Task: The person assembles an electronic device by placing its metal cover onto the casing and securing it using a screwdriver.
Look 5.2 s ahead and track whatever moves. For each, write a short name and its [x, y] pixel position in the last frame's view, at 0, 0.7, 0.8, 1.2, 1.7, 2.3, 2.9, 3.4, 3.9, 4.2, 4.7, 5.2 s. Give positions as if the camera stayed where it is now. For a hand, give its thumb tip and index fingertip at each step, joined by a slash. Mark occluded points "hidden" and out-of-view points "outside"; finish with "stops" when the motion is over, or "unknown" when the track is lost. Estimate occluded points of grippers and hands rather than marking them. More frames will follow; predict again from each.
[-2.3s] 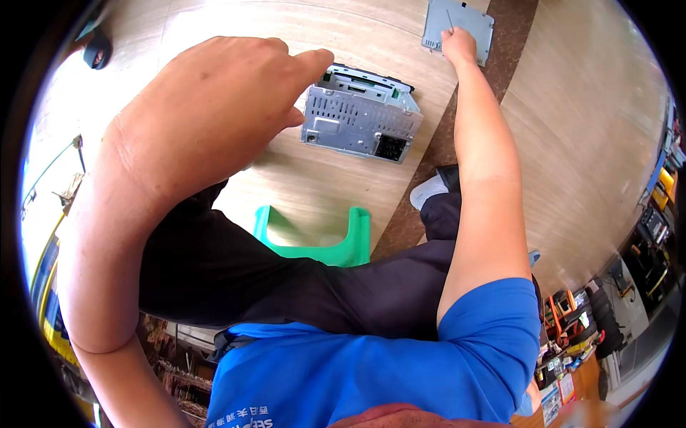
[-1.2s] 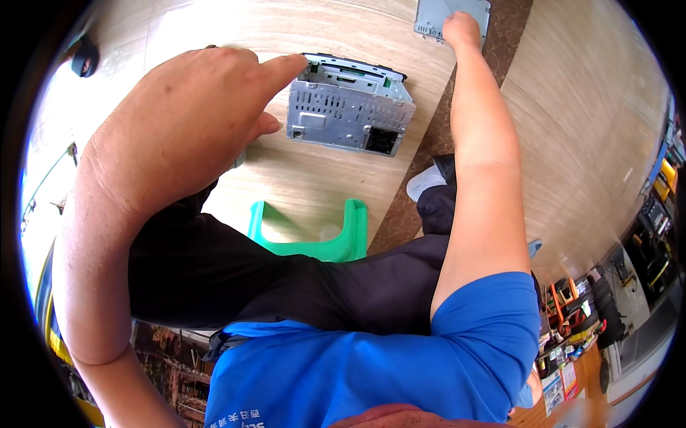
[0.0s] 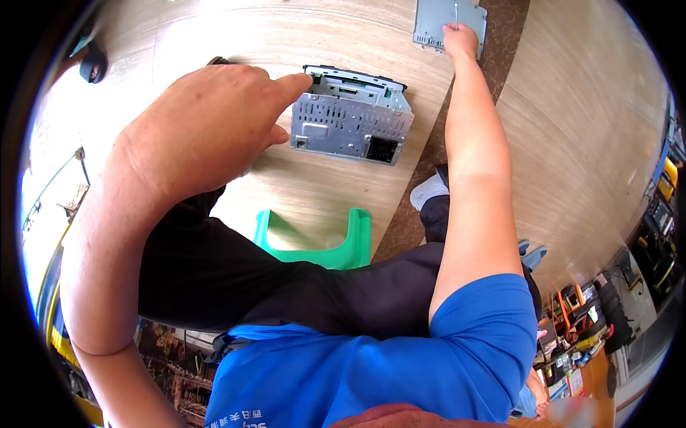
small screwdriver with dark green handle: [457, 21] [451, 37] [448, 36] [438, 35] [459, 35] [546, 183] [496, 335] [473, 300] [431, 324] [424, 318] [483, 304] [469, 272]
tiny metal screw: hidden hidden hidden hidden hidden hidden hidden [367, 253] [356, 266] [339, 271] [361, 262] [375, 234]
left hand: [266, 131]/[295, 80] [269, 127]/[295, 78] [271, 126]/[297, 78] [267, 126]/[292, 81] [265, 123]/[282, 81] [115, 66]/[292, 63] [356, 350]/[338, 300] [358, 234]/[353, 252] [353, 240]/[329, 254] [336, 254]/[313, 274] [329, 261]/[325, 280] [345, 256]/[327, 261]
right hand: [440, 26]/[443, 30] [440, 42]/[445, 43] [439, 42]/[443, 43] [437, 42]/[440, 44] [443, 40]/[447, 42] [259, 54]/[292, 59] [387, 313]/[399, 273] [386, 282]/[401, 265] [366, 289]/[376, 300] [358, 280]/[360, 285] [370, 263]/[365, 234] [378, 233]/[390, 215]

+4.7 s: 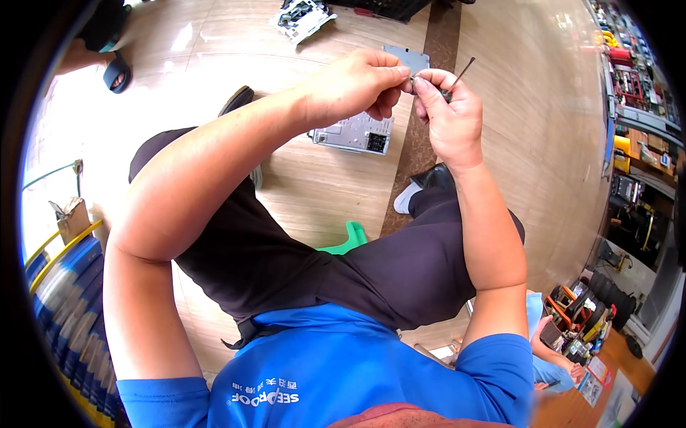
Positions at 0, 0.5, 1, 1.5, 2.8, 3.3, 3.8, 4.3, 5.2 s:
small screwdriver with dark green handle: [451, 87] [444, 90] [441, 93] [433, 94] [371, 131] [368, 127] [378, 119] [375, 123] [388, 133]
left hand: [407, 69]/[400, 94] [409, 74]/[397, 94] [407, 77]/[396, 96] [401, 76]/[398, 93] [369, 52]/[366, 62] [364, 57]/[362, 66] [362, 60]/[356, 68] [366, 64]/[359, 70] [331, 112]/[325, 95]
right hand: [415, 81]/[410, 80] [412, 84]/[413, 81] [411, 87]/[414, 84] [408, 83]/[414, 80] [368, 135]/[372, 132] [367, 135]/[370, 131] [370, 131]/[379, 130] [366, 135]/[378, 132] [397, 136]/[392, 128]

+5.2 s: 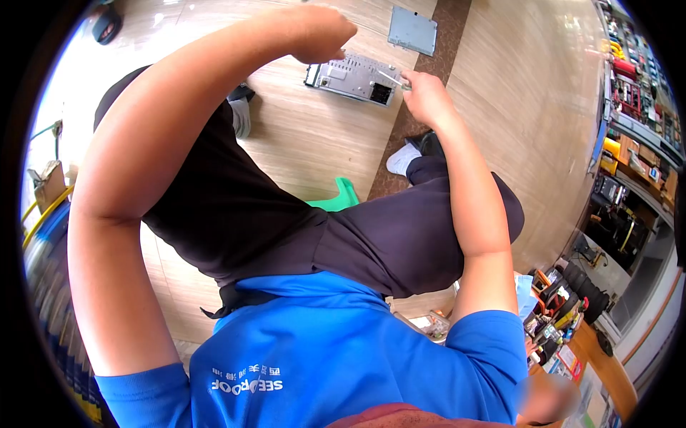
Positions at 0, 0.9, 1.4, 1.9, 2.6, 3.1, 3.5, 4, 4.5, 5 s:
small screwdriver with dark green handle: [399, 83] [389, 88] [386, 87] stops
left hand: [349, 49]/[343, 32] [345, 66]/[344, 50] [343, 68]/[342, 52] [293, 96]/[303, 87] [289, 96]/[301, 89] [294, 97]/[309, 85] stops
right hand: [409, 88]/[403, 80] [395, 90]/[397, 90] [392, 93]/[394, 89] [392, 89]/[392, 85] [388, 83]/[392, 81] [389, 87]/[394, 83] [394, 88]/[393, 81] [394, 89]/[393, 81] [387, 88]/[389, 80] [387, 89]/[391, 86]

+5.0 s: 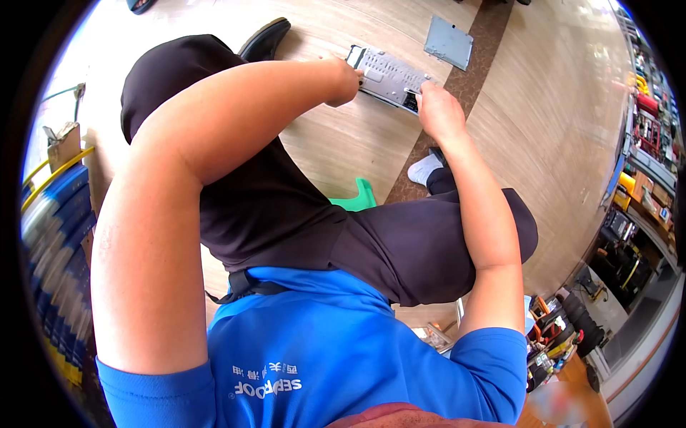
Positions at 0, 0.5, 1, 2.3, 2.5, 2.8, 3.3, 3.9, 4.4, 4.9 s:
small screwdriver with dark green handle: [418, 93] [420, 94] [419, 92] [417, 94] [419, 95] [418, 95] [415, 93] [476, 76] [620, 221] hidden
left hand: [329, 92]/[343, 84] [327, 94]/[342, 86] [327, 94]/[343, 87] [327, 95]/[346, 82] [326, 95]/[346, 82] [326, 96]/[352, 79] [324, 95]/[335, 85] [330, 104]/[340, 93] [372, 81]/[394, 61] [378, 76]/[386, 55]
right hand: [422, 97]/[426, 94] [423, 94]/[430, 92] [422, 92]/[430, 93] [421, 97]/[423, 97] [422, 96]/[423, 96] [427, 98]/[425, 98] [424, 98]/[420, 98] [478, 85]/[480, 83] [625, 223]/[625, 206] [607, 353]/[615, 349]

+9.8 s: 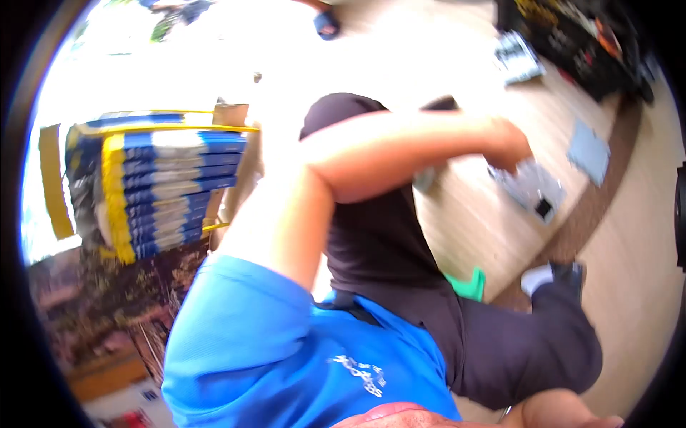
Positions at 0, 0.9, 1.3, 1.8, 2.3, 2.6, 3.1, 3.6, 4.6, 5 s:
small screwdriver with dark green handle: hidden hidden hidden hidden [627, 187] [612, 171] [599, 204] [590, 180] [579, 158] [582, 155]
left hand: [509, 176]/[519, 161] [510, 180]/[518, 161] [506, 171]/[521, 155] [574, 129]/[588, 101] [590, 128]/[591, 103] [587, 135]/[577, 117] [567, 121]/[571, 99] [561, 124]/[559, 107] [550, 125]/[564, 111] [562, 123]/[561, 109]

